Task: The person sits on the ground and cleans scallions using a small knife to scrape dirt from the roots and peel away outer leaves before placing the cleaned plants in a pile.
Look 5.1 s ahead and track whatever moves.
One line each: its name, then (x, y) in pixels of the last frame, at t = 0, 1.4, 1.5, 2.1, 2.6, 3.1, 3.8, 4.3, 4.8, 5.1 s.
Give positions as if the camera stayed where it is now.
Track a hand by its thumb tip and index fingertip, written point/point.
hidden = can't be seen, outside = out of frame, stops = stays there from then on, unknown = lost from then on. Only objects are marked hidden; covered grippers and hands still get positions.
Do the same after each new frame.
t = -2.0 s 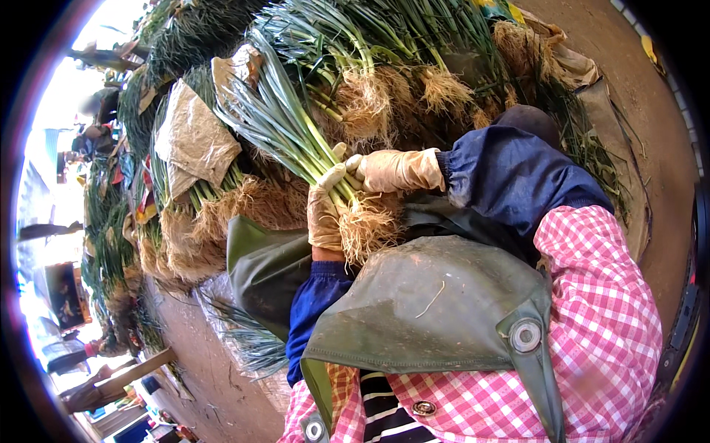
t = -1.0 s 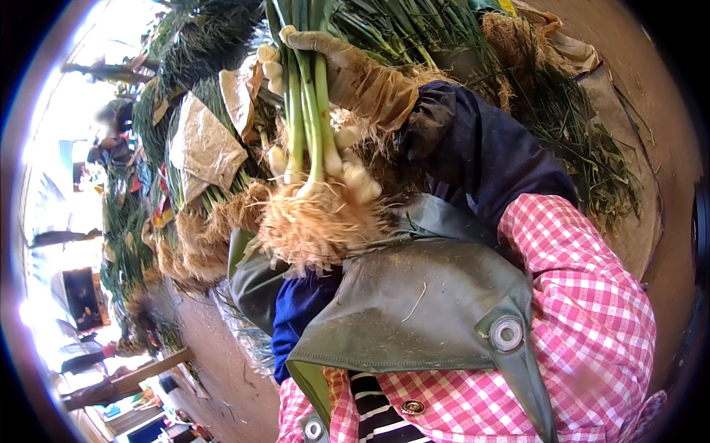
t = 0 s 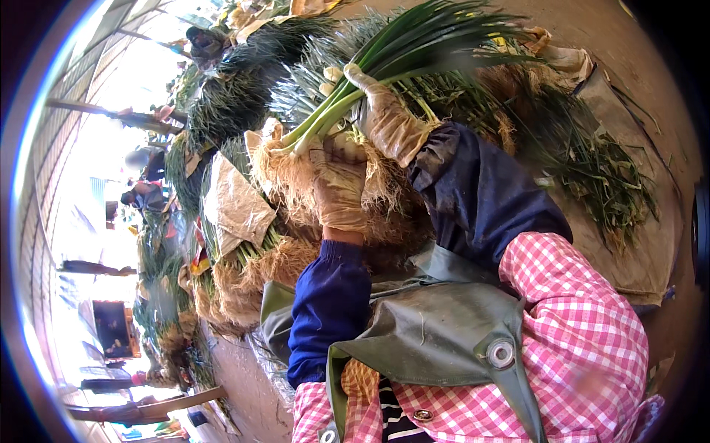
thick bunch of scallions: (357, 89) (368, 68) (372, 65) (284, 102) (167, 206) (166, 341) (168, 355) (175, 359) (172, 432) (279, 430)
left hand: (304, 141)/(331, 125) (300, 210)/(297, 201) (253, 175)/(240, 162) (239, 156)/(223, 134) (143, 263)/(131, 254) (166, 375)/(154, 366) (162, 391)/(148, 376) (163, 407)/(155, 400) outside (303, 425)/(306, 430)
right hand: (345, 64)/(339, 67) (362, 62)/(338, 56) (353, 74)/(338, 70) (353, 186)/(344, 180) (372, 177)/(372, 176) (259, 250)/(255, 251) (212, 279)/(205, 276) (240, 295)/(233, 280) (284, 201)/(283, 200) (341, 179)/(343, 181)

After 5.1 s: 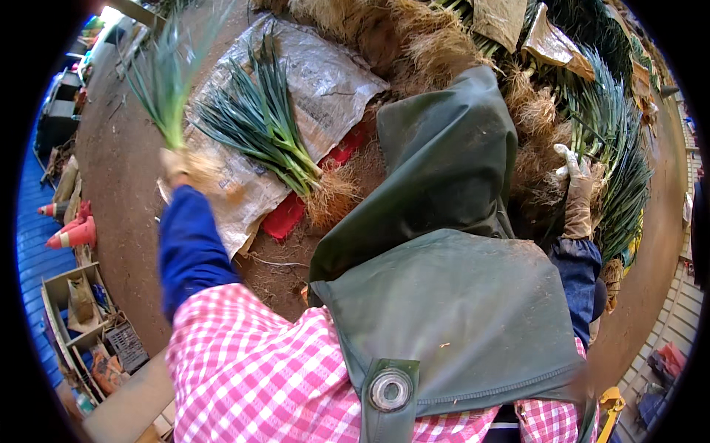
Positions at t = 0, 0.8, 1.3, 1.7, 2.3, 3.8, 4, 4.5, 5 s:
thick bunch of scallions: (170, 116) (251, 143) (251, 142) (251, 142) (251, 142) hidden hidden hidden hidden
left hand: (192, 137)/(186, 144) (283, 141)/(276, 138) (233, 159)/(234, 164) (229, 178)/(225, 172) (260, 152)/(255, 143) (557, 216)/(560, 211) (504, 258)/(501, 248) (523, 261)/(532, 255) (519, 260)/(530, 252)
right hand: (573, 154)/(566, 150) (563, 186)/(558, 184) (562, 186)/(556, 183) (555, 190)/(549, 191) (537, 186)/(532, 190) (603, 255)/(596, 255) (608, 198)/(599, 196) (522, 243)/(526, 241) (502, 238)/(506, 240)

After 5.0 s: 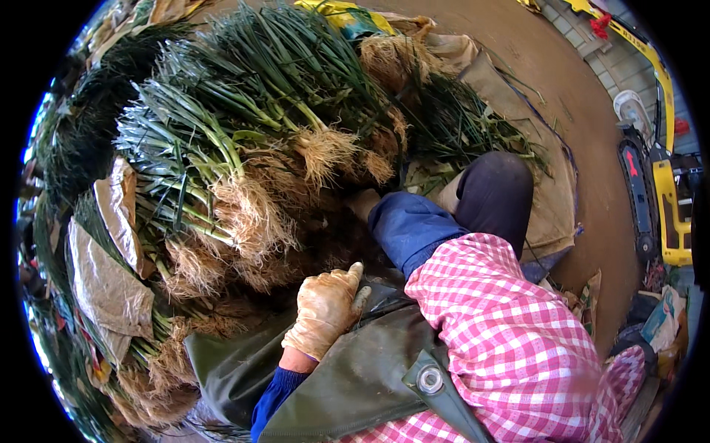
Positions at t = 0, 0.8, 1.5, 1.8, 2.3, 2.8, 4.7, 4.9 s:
handful of leaf scraps: hidden hidden hidden hidden hidden hidden (379, 194) (393, 180)
left hand: (367, 291)/(356, 265) (385, 285)/(377, 262) (365, 292)/(354, 266) (370, 288)/(359, 262) (377, 293)/(365, 266) (363, 291)/(349, 267) (401, 288)/(394, 279) (401, 284)/(394, 276)
right hand: (353, 220)/(355, 208) (475, 150)/(477, 150) (377, 202)/(380, 193) (377, 195)/(381, 187) (373, 186)/(378, 176) (362, 188)/(367, 180) (372, 198)/(369, 202) (386, 183)/(386, 187)

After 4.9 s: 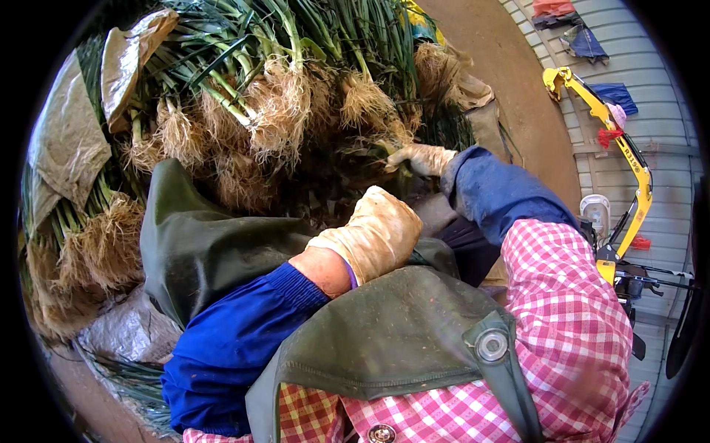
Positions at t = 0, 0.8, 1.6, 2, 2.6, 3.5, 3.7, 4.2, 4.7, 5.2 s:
small bunch of scallions: hidden hidden outside (389, 37) (482, 99) (240, 27) (222, 71) (245, 73) (216, 79) (220, 79)
handful of leaf scraps: (396, 161) (458, 261) hidden hidden hidden hidden hidden hidden hidden hidden
left hand: (396, 239)/(390, 230) (367, 236)/(348, 224) (375, 68)/(361, 34) (368, 133)/(354, 136) (474, 46)/(467, 33) (234, 70)/(242, 76) (235, 106)/(255, 104) (277, 119)/(281, 111) (237, 117)/(238, 110) (248, 123)/(246, 120)
right hand: (389, 160)/(386, 164) (445, 235)/(435, 231) unknown

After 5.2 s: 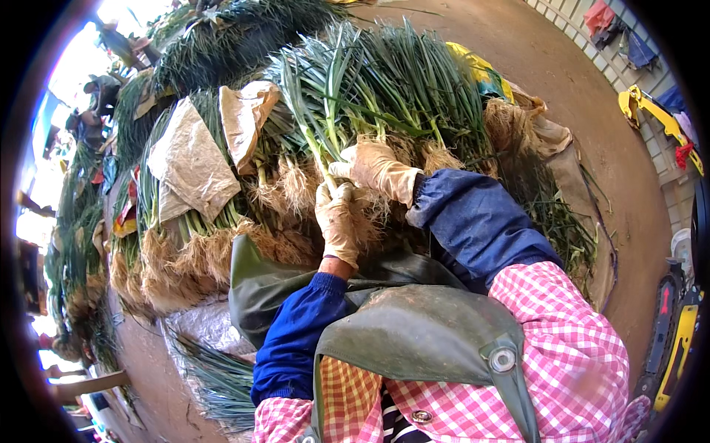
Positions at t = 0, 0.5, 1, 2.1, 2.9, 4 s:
small bunch of scallions: (324, 150) (324, 153) (329, 139) (314, 170) (338, 168) (321, 159)
left hand: (345, 182)/(344, 180) (323, 196)/(328, 185) (345, 194)/(356, 196) (342, 182)/(348, 184) (374, 188)/(379, 196) (372, 187)/(360, 174)
right hand: (332, 172)/(341, 163) (306, 213)/(298, 208) (314, 148)/(320, 149) (494, 191)/(476, 194) (359, 135)/(369, 126) (318, 172)/(330, 147)

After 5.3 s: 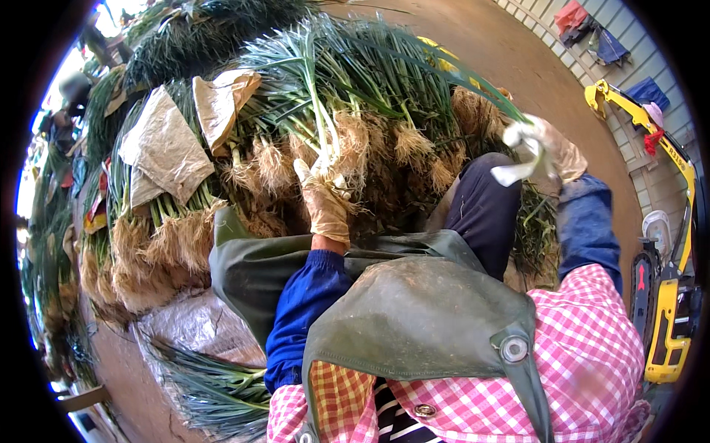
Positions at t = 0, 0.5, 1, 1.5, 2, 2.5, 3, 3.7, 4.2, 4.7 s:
small bunch of scallions: (324, 131) (327, 117) (311, 133) (293, 123) (298, 137) (296, 136) (289, 138) (313, 138) (303, 143) (276, 144)
single white-rooted scallion: hidden hidden hidden (343, 98) (346, 118) (361, 105) (335, 115) (344, 134) (338, 130) (298, 126)
left hand: (302, 159)/(334, 152) (330, 159)/(345, 158) (336, 165)/(351, 167) (304, 153)/(318, 154) (339, 159)/(353, 156) (336, 154)/(348, 159) (325, 158)/(340, 151) (355, 171)/(364, 163) (343, 167)/(349, 157) (306, 167)/(320, 147)
right hand: (523, 133)/(516, 143) (349, 154)/(346, 155) (353, 204)/(353, 198) (339, 119)/(357, 115) (351, 157)/(347, 150) (389, 102)/(383, 109) (353, 127)/(343, 133) (334, 123)/(333, 128) (371, 158)/(365, 165) (548, 188)/(550, 185)

